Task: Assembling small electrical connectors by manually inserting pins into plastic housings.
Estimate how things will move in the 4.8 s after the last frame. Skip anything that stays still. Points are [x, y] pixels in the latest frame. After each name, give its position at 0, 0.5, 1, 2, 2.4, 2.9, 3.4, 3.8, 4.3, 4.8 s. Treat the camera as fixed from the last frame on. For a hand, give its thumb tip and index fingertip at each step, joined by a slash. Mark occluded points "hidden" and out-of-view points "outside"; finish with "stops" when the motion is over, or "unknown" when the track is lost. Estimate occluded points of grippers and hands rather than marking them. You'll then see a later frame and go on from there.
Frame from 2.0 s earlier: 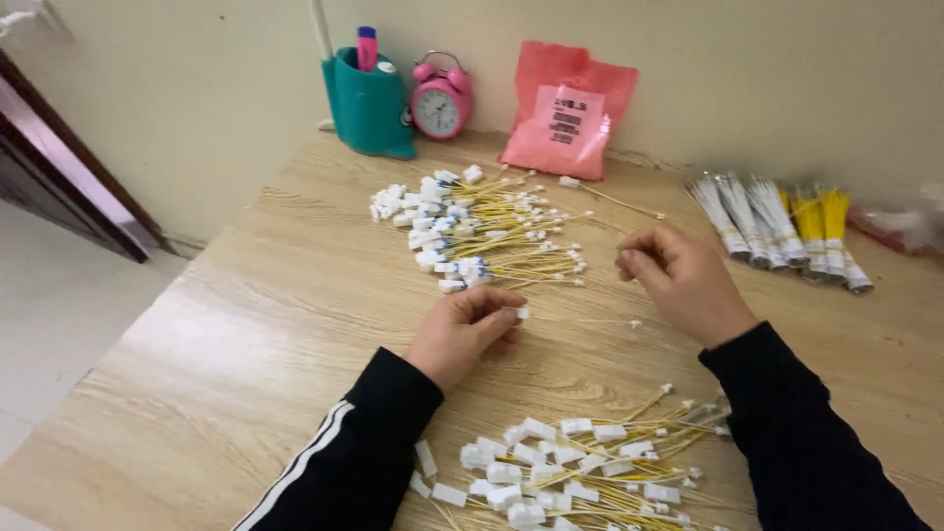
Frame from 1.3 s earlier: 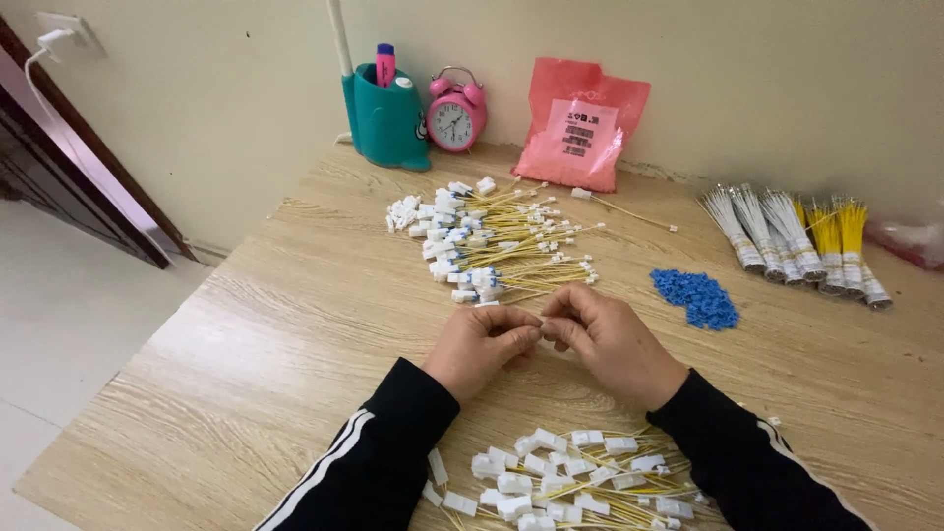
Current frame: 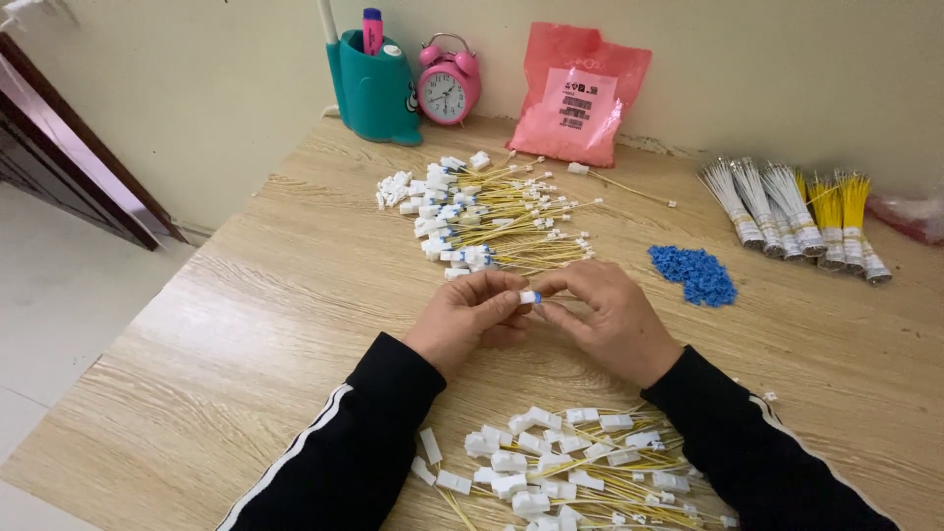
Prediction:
yellow wire with white connector: [534, 296] [534, 296] [534, 298] [526, 272] hidden hidden hidden hidden hidden hidden
yellow wire with white connector: hidden hidden hidden hidden [540, 366] [557, 331] [556, 302] [566, 293] [570, 300] [571, 304]
small blue plastic clip: [537, 298] [537, 296] [537, 298] [502, 273] hidden hidden hidden hidden hidden hidden
left hand: [518, 298]/[526, 288] [513, 294]/[523, 287] [516, 294]/[524, 286] [497, 276]/[500, 251] [517, 299]/[531, 286] [521, 307]/[527, 291] [492, 274]/[498, 259] [499, 278]/[502, 274] [504, 282]/[509, 278] [507, 287]/[511, 279]
right hand: [538, 304]/[531, 291] [540, 301]/[529, 286] [535, 299]/[523, 287] [516, 408]/[525, 391] [534, 379]/[547, 372] [550, 364]/[528, 319] [667, 280]/[651, 258] [668, 279]/[670, 274] [681, 267]/[684, 267] [667, 277]/[665, 273]

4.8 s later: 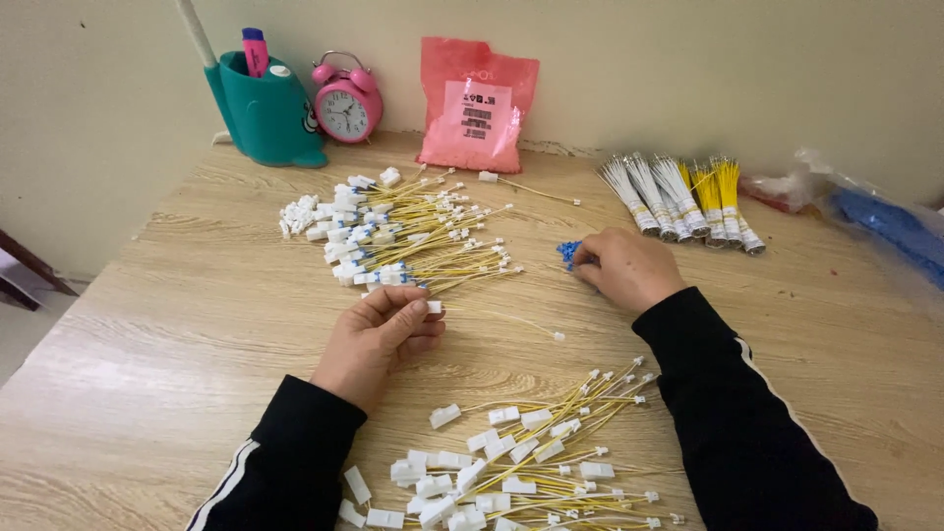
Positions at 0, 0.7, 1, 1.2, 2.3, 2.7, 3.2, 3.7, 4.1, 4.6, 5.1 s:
yellow wire with white connector: [490, 313] [488, 317] [453, 307] [453, 307] [453, 311] stops
small blue plastic clip: hidden [514, 264] [462, 304] [461, 302] [455, 312] [458, 310] [468, 300] [466, 305] [464, 308] stops
left hand: [423, 305]/[428, 296] [434, 310]/[434, 301] [434, 302]/[436, 299] [434, 304]/[437, 301] [433, 306]/[438, 305] [437, 307]/[442, 306] [437, 308]/[440, 304] [437, 309]/[440, 304] stops
right hand: [578, 273]/[577, 269] [520, 267]/[517, 259] [466, 302]/[450, 293] [462, 303]/[449, 292] [449, 321]/[449, 302] [454, 314]/[451, 299] [466, 312]/[464, 296] [475, 286]/[475, 282] [452, 311]/[449, 306] [453, 320]/[446, 291] [449, 321]/[445, 299]

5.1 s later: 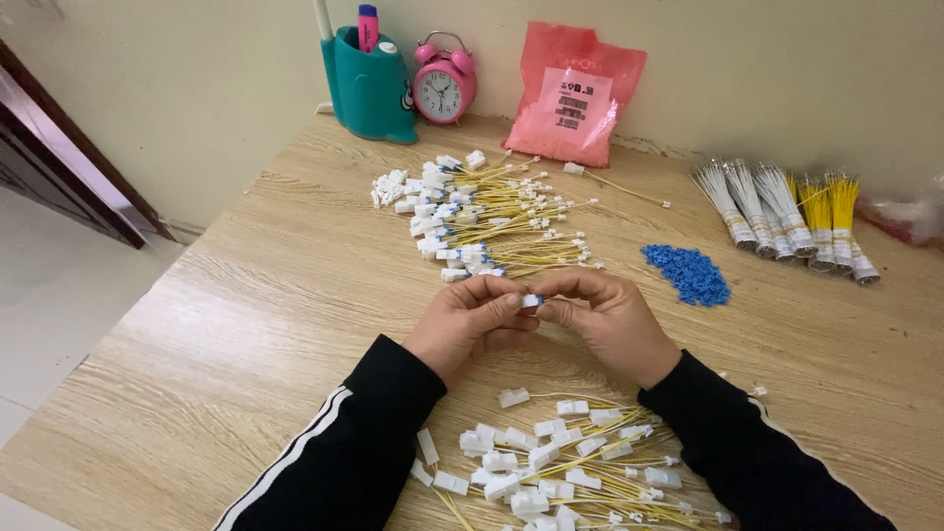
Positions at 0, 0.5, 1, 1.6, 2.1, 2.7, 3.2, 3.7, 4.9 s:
yellow wire with white connector: [534, 301] [534, 298] [535, 304] [537, 296] [532, 271] hidden hidden hidden hidden
yellow wire with white connector: [546, 394] [546, 394] [546, 394] [546, 394] [528, 394] [540, 308] [556, 294] [615, 371] [568, 289]
yellow wire with white connector: hidden hidden hidden hidden hidden [606, 358] [617, 389] stops
small blue plastic clip: [540, 301] [540, 297] [539, 304] [538, 296] [501, 273] hidden hidden hidden hidden
left hand: [518, 299]/[523, 295] [518, 297]/[523, 291] [522, 302]/[525, 297] [520, 295]/[521, 289] [489, 279]/[486, 260] [516, 305]/[530, 298] [490, 276]/[507, 272] [560, 347]/[573, 347] [509, 283]/[518, 275]
right hand: [529, 306]/[526, 284] [534, 298]/[526, 278] [542, 302]/[530, 285] [538, 297]/[529, 285] [537, 403]/[546, 384] [569, 337]/[565, 318] [664, 248]/[655, 238] [637, 260]/[633, 259] [645, 243]/[645, 245]

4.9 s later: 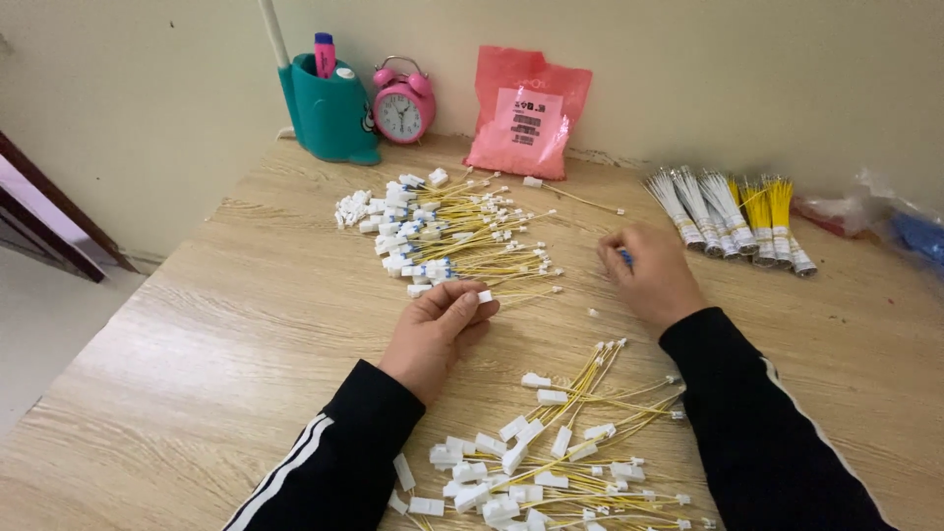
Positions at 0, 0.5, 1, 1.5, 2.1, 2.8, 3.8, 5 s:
yellow wire with white connector: [531, 298] [508, 314] [503, 305] [511, 292] [500, 298] [497, 303] [504, 314] [493, 284]
small blue plastic clip: hidden hidden hidden [492, 305] [494, 309] [495, 312] [503, 313] [473, 292]
left hand: [474, 296]/[483, 287] [506, 314]/[512, 302] [502, 319]/[503, 305] [496, 309]/[497, 305] [498, 314]/[497, 313] [496, 311]/[497, 309] [477, 298]/[495, 301] [467, 283]/[469, 292]
right hand: [602, 250]/[603, 252] [515, 306]/[504, 307] [509, 303]/[506, 302] [493, 312]/[487, 299] [501, 302]/[486, 297] [491, 318]/[485, 305] [503, 317]/[494, 307] [528, 288]/[523, 275]

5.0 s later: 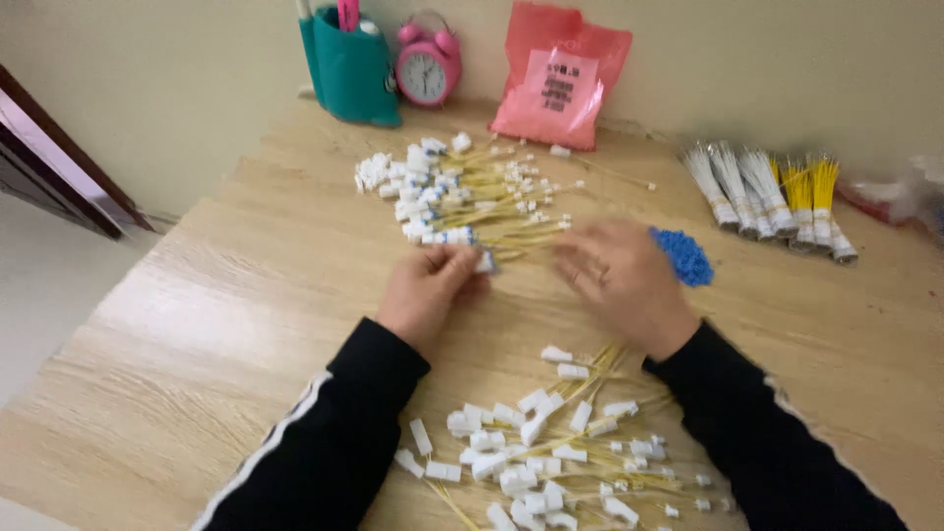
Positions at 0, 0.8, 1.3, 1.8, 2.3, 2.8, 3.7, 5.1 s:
yellow wire with white connector: [590, 366] [543, 323] [541, 288] [500, 241] [576, 285] [581, 258] [546, 271] [537, 283]
small blue plastic clip: hidden hidden hidden hidden hidden hidden [553, 271] [534, 279]
left hand: [488, 252]/[490, 262] [471, 253]/[467, 240] [512, 270]/[529, 270] [445, 241]/[450, 231] [509, 286]/[516, 273] [511, 263]/[517, 250] [527, 282]/[537, 263] [521, 286]/[528, 280]
right hand: [554, 260]/[550, 246] [536, 335]/[543, 324] [536, 300]/[536, 281] [589, 365]/[583, 346] [656, 250]/[640, 249] [625, 262]/[617, 258] [560, 262]/[541, 263] [536, 280]/[527, 271]

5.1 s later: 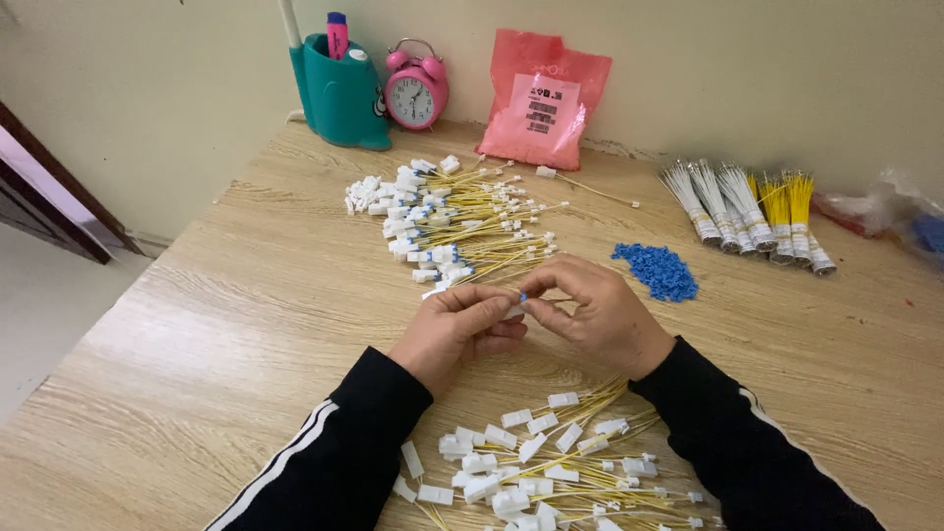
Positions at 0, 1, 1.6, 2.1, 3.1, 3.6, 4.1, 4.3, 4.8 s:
yellow wire with white connector: [525, 302] [522, 302] [500, 269] hidden hidden hidden hidden hidden hidden
yellow wire with white connector: [592, 392] [592, 392] [592, 392] [552, 361] [565, 312] [537, 258] [550, 261] [554, 265] [515, 294]
yellow wire with white connector: hidden hidden hidden hidden [603, 326] [555, 374] [560, 404] stops
small blue plastic clip: [522, 298] [522, 302] [469, 268] hidden hidden hidden hidden hidden hidden
left hand: [511, 304]/[518, 298] [506, 296]/[512, 293] [459, 264]/[460, 253] [520, 321]/[528, 303] [489, 305]/[505, 288] [470, 274]/[485, 265] [475, 274]/[489, 265] [478, 276]/[493, 268] [501, 296]/[510, 280]
right hand: [525, 299]/[516, 291] [521, 299]/[509, 290] [572, 402]/[562, 375] [551, 370]/[549, 367] [636, 266]/[628, 265] [575, 372]/[565, 367] [612, 257]/[609, 252] [608, 258]/[617, 254] [539, 271]/[521, 269]

